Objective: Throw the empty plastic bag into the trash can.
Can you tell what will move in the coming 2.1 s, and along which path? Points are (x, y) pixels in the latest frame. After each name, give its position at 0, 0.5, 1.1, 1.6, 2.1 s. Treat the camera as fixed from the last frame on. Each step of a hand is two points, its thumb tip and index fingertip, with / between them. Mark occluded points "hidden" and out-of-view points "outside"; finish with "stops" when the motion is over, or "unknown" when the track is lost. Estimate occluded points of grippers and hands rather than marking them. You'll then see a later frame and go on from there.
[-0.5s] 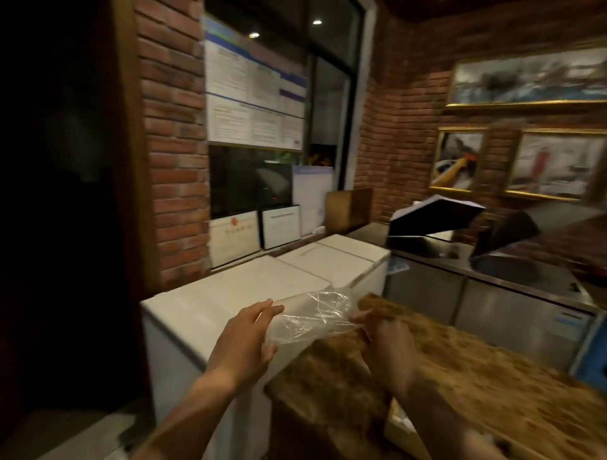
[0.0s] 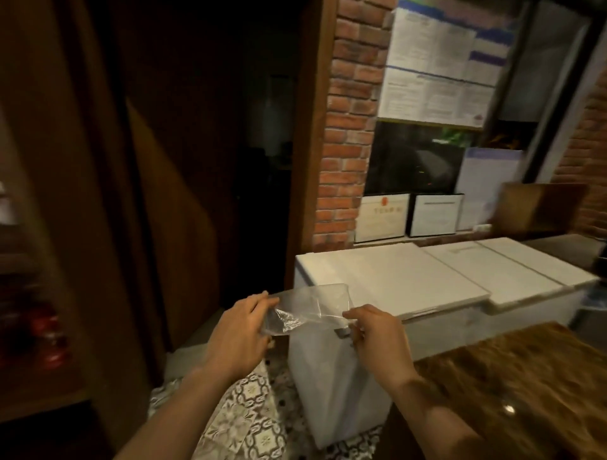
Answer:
clear plastic bag: (306, 309) (279, 374) (279, 458) outside outside
left hand: (271, 332)/(276, 292) (248, 420)/(244, 371) outside/(237, 444) outside outside
right hand: (354, 328)/(341, 315) (332, 377)/(315, 370) (326, 445)/(313, 438) outside outside

